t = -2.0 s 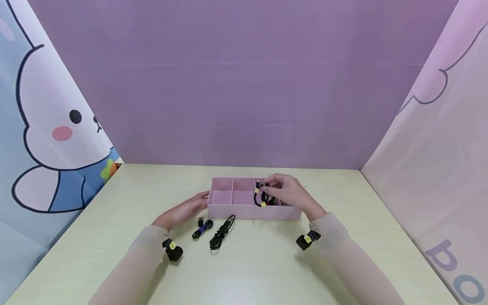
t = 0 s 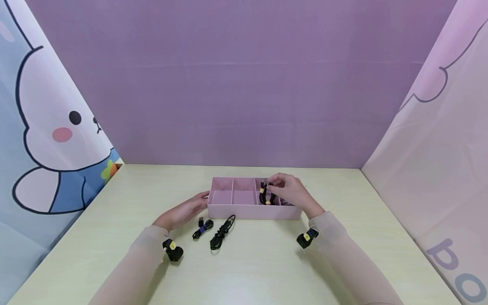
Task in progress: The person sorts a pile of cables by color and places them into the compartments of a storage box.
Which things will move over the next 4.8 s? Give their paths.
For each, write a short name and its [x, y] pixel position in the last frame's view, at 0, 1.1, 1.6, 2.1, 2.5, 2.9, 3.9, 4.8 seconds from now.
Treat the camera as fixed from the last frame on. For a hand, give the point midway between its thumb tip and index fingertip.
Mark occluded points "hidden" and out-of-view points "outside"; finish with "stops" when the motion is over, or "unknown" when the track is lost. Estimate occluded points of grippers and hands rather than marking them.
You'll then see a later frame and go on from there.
right hand: [265, 185] [260, 189] [253, 197] [243, 206] [234, 214] [225, 219] [222, 231] [223, 240]

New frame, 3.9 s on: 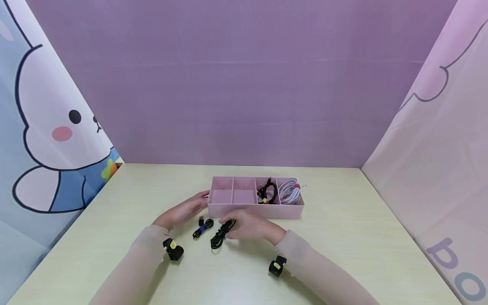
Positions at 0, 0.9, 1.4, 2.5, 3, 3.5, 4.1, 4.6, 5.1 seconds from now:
plain black bundled cable: [223, 232] [222, 238] [222, 239] [224, 236] [226, 224] [228, 219] [232, 215] [239, 205] [244, 200]
right hand: [222, 230] [223, 239] [225, 242] [228, 240] [229, 229] [230, 224] [234, 220] [241, 211] [247, 206]

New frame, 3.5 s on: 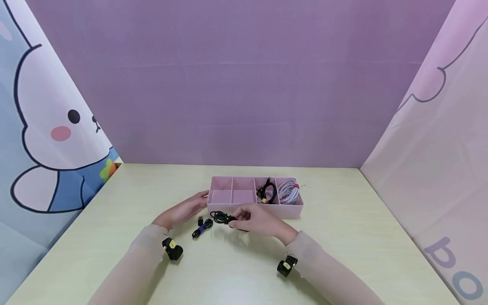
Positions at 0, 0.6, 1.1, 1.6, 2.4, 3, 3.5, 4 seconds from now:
plain black bundled cable: [227, 219] [231, 215] [238, 205] [243, 200] [253, 195] [259, 190] [260, 186] [261, 184]
right hand: [229, 224] [233, 220] [240, 211] [246, 206] [255, 200] [260, 195] [262, 191] [263, 188]

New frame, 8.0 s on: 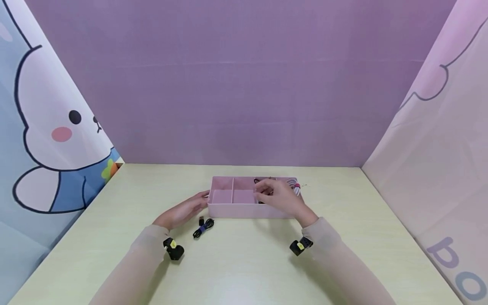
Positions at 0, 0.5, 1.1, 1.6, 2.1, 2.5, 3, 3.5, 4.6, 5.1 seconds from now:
small black cable with blue tie: [203, 228] [203, 228] [203, 228] [203, 228] [203, 228] [203, 228] [203, 228] [203, 228] [208, 237] [209, 236]
right hand: [252, 194] [246, 198] [235, 206] [224, 213] [214, 221] [209, 226] [208, 223] [202, 227] [209, 242] [209, 242]

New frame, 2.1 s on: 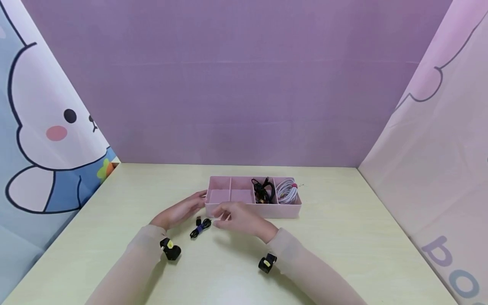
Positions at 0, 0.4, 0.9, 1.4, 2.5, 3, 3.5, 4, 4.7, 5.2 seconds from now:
small black cable with blue tie: [200, 228] [200, 228] [200, 228] [200, 229] [205, 237] [207, 236] [207, 241] [210, 238] [210, 233] [211, 227]
right hand: [211, 221] [207, 226] [205, 224] [200, 227] [206, 242] [206, 242] [207, 244] [207, 243] [207, 238] [208, 232]

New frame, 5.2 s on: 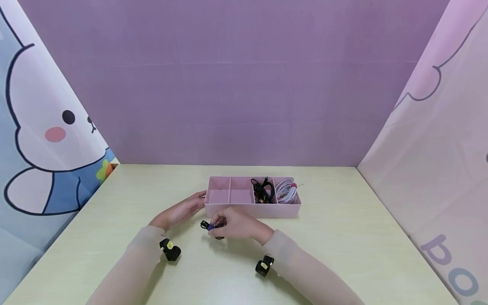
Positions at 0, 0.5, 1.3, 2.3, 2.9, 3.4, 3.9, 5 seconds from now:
small black cable with blue tie: [211, 227] [215, 222] [227, 210] [243, 201] [254, 193] [261, 186] stops
right hand: [208, 232] [211, 227] [224, 215] [240, 205] [252, 197] [258, 189] [260, 187] [262, 186]

